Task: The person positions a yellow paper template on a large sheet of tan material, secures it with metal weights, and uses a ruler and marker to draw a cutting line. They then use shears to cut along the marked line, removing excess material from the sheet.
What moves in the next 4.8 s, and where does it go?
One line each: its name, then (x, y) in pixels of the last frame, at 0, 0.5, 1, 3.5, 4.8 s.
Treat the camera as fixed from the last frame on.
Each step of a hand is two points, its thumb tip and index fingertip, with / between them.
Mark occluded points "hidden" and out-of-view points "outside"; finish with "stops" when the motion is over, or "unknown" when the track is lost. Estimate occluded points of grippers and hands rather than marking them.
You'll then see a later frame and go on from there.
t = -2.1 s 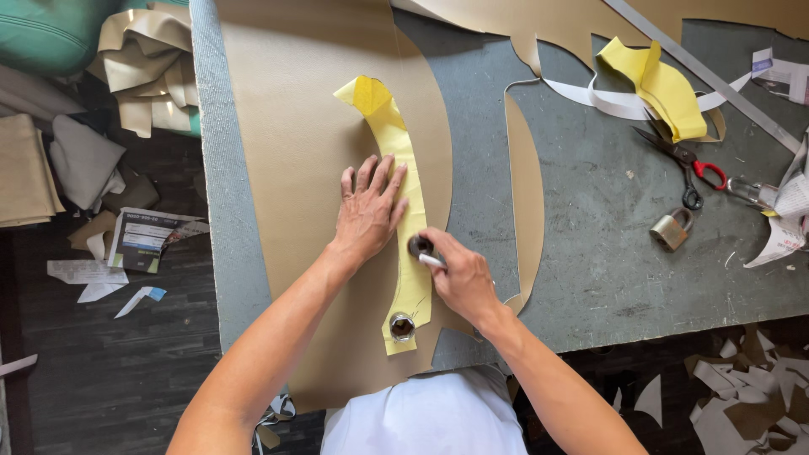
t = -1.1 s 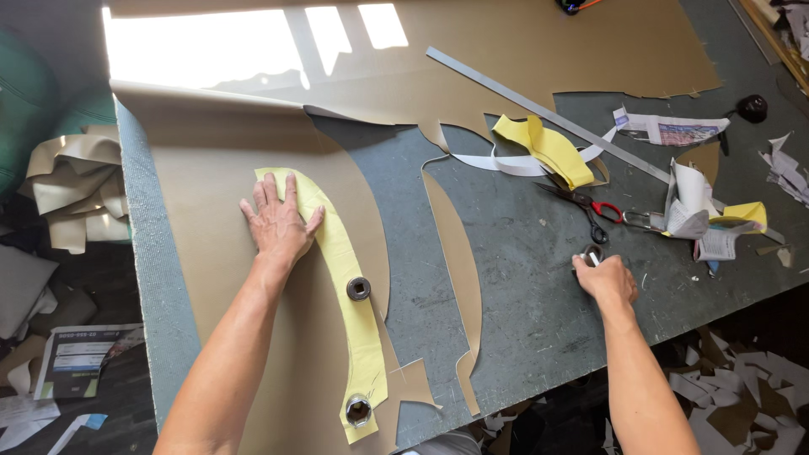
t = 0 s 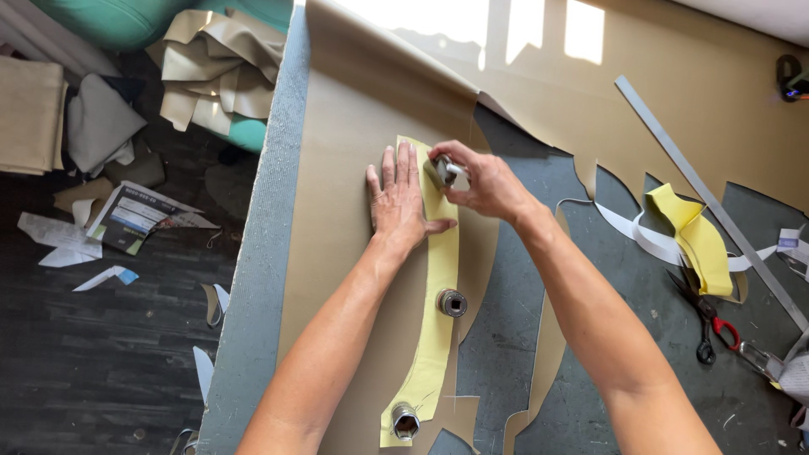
brass padlock: (442, 171) (428, 148) (450, 190) stops
silver long-shackle padlock: (760, 359) (760, 359) (760, 359) (760, 359) outside
white marker pen: (455, 169) (426, 155) (665, 268) outside outside
left hand: (451, 230)/(405, 148) (446, 231)/(398, 145) (431, 225)/(384, 146) unknown
right hand: (445, 196)/(435, 155) (417, 163)/(414, 129) (646, 259)/(645, 249) outside outside

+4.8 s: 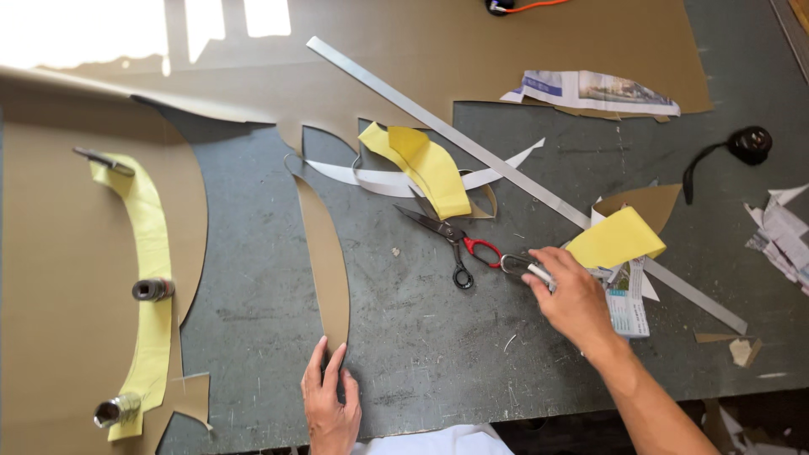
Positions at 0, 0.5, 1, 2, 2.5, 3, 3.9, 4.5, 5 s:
dark metal socket weight: (152, 291) (152, 291) (152, 291) (152, 291) (152, 291) (177, 301) (183, 299) stops
brass padlock: (107, 167) (107, 167) (107, 167) (107, 167) (114, 162) (130, 180) stops
silver long-shackle padlock: (525, 267) (529, 263) (460, 244) (154, 231) stops
white marker pen: (542, 276) (533, 264) (467, 294) (165, 164) (127, 158) (181, 293) (278, 296) (555, 196) (563, 182)
long metal ruler: (525, 183) (525, 183) (525, 183) (525, 183) (525, 183) (525, 183) (525, 183) (560, 189) (565, 184)
left hand: (345, 372)/(339, 345) (322, 384)/(317, 355) (145, 410)/(135, 388) (65, 337)/(70, 322) (112, 207)/(96, 184) (103, 434)/(100, 418) (159, 453)/(123, 443) (174, 416)/(153, 407) (170, 431)/(152, 423)
right hand: (537, 276)/(543, 251) (526, 287)/(531, 253) (439, 273)/(443, 260) (149, 187)/(155, 170) (117, 175)/(119, 158) (179, 307)/(162, 287) (265, 304)/(268, 292) (547, 206)/(557, 190) (564, 195)/(563, 190)

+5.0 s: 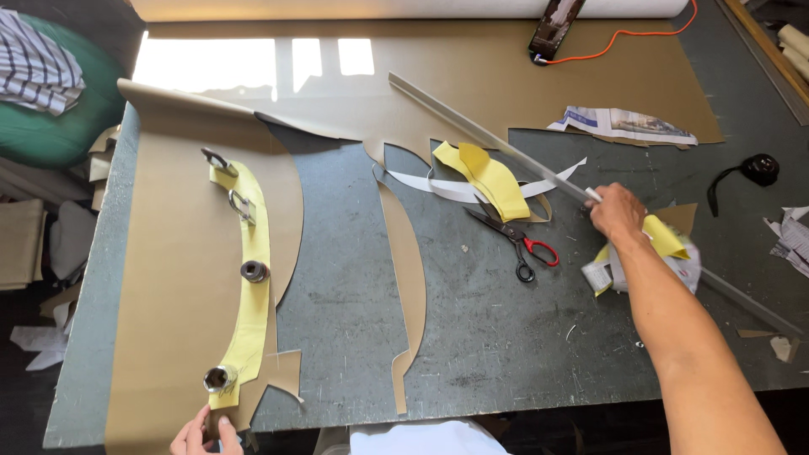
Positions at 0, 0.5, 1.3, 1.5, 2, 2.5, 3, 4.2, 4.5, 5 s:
white marker pen: (593, 195) (647, 131) (500, 167) (463, 226) (539, 222) (569, 264) (418, 400) (406, 379) stops
long metal ruler: (592, 201) (640, 125) (369, 164) (387, 235) (453, 264) (392, 335) outside (336, 389) (338, 390) (329, 391)
short folded yellow paper pattern: (662, 238) (630, 202) (507, 129) (479, 136) (479, 136) (479, 136) (479, 136) hidden hidden hidden
bunch of newspaper and brown pattern scraps: (657, 263) (668, 237) (603, 164) (559, 194) (558, 187) (599, 204) (599, 204) hidden hidden hidden
left hand: (222, 415)/(207, 404) (225, 432)/(208, 419) (202, 436)/(187, 422) (295, 335)/(276, 300) (340, 346)/(344, 318) outside outside (220, 440)/(214, 420) (220, 437)/(212, 422) (217, 435)/(207, 421)
right hand: (594, 205)/(593, 201) (642, 139)/(643, 138) (502, 169)/(489, 163) (460, 224)/(450, 217) (552, 225)/(540, 213) (548, 265)/(533, 221) (403, 439)/(374, 410) (388, 390)/(376, 375) stops

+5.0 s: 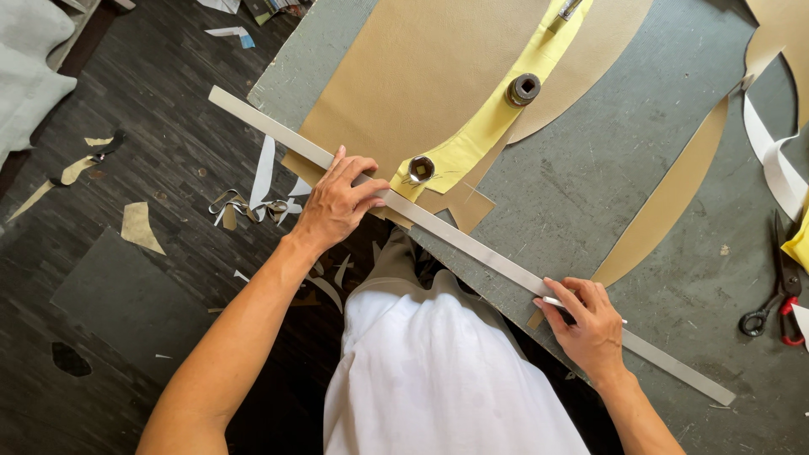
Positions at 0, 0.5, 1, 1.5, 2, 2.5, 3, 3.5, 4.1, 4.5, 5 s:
white marker pen: (575, 310) (567, 310) (566, 309) (567, 308) (565, 306) (473, 254) (428, 263) (420, 243) (488, 276) (538, 265) (436, 339)
long metal ruler: (471, 246) (467, 245) (467, 244) (464, 241) (464, 240) (460, 242) (440, 246) (435, 233) (453, 242) (471, 243) (428, 93)
left hand: (383, 203)/(386, 185) (383, 203)/(398, 182) (383, 205)/(392, 187) (382, 202)/(386, 185) (382, 202)/(387, 187) (380, 197)/(385, 190) (381, 210)/(380, 198) (384, 204)/(381, 193) (388, 200)/(383, 190) (382, 183)/(376, 166) (431, 14)/outside
right hand: (539, 301)/(548, 281) (540, 301)/(547, 281) (542, 301)/(546, 280) (544, 301)/(545, 277) (543, 299)/(545, 276) (482, 274)/(470, 248) (430, 264)/(435, 253) (412, 246)/(400, 226) (474, 282)/(469, 256) (501, 275)/(514, 266) (424, 322)/(422, 320)

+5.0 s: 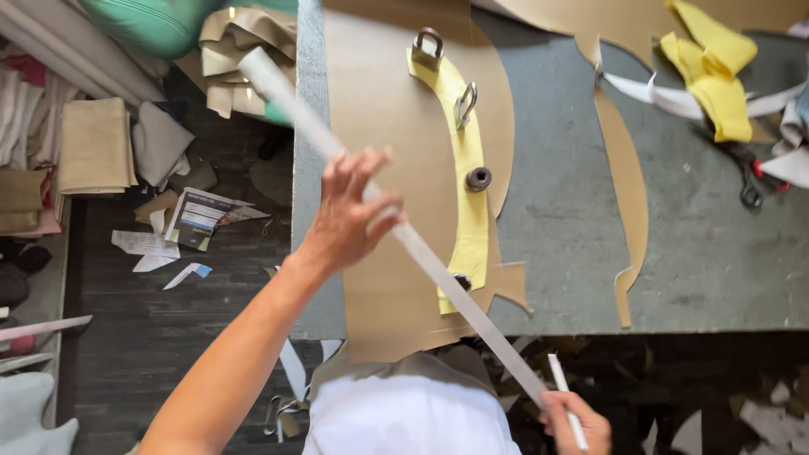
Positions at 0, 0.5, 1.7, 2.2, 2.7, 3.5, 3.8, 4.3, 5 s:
white marker pen: (568, 401) (456, 387) (444, 380) stops
long metal ruler: (417, 249) (406, 204) (406, 199) (406, 194) stops
left hand: (401, 220)/(394, 196) (408, 169)/(390, 109) (407, 185)/(394, 101) stops
right hand: (547, 396)/(542, 394) (441, 378)/(433, 381) (428, 366)/(419, 372) (427, 364)/(419, 369) stops

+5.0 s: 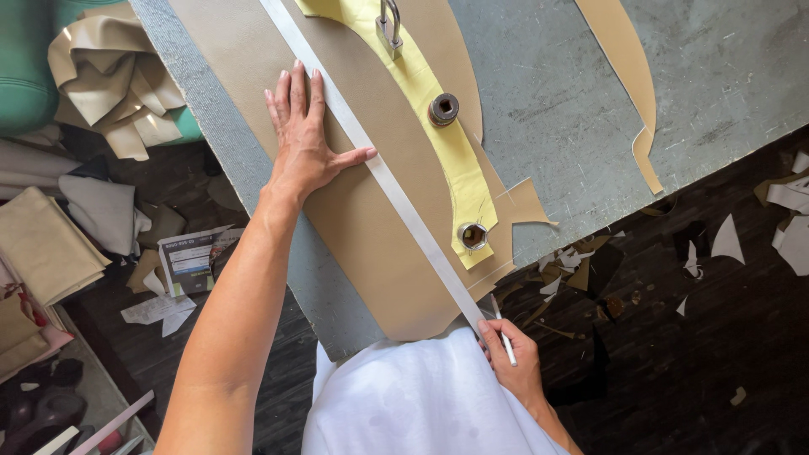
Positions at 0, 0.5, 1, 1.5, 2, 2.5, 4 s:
white marker pen: (503, 330) (540, 322) (490, 305) (515, 325) (397, 88) (329, 37) (555, 327)
long metal ruler: (380, 171) (394, 189) (394, 194) (384, 172) (383, 182) (378, 163) (406, 189)
left hand: (377, 160)/(315, 71) (374, 159)/(312, 72) (376, 161)/(311, 74) (374, 152)/(309, 64) (380, 166)/(312, 81) (386, 159)/(315, 74) (313, 126)/(279, 88)
right hand: (481, 326)/(475, 331) (539, 325)/(537, 297) (486, 309)/(482, 288) (511, 327)/(502, 310) (395, 95)/(384, 84) (323, 42)/(320, 27) (576, 328)/(573, 323)

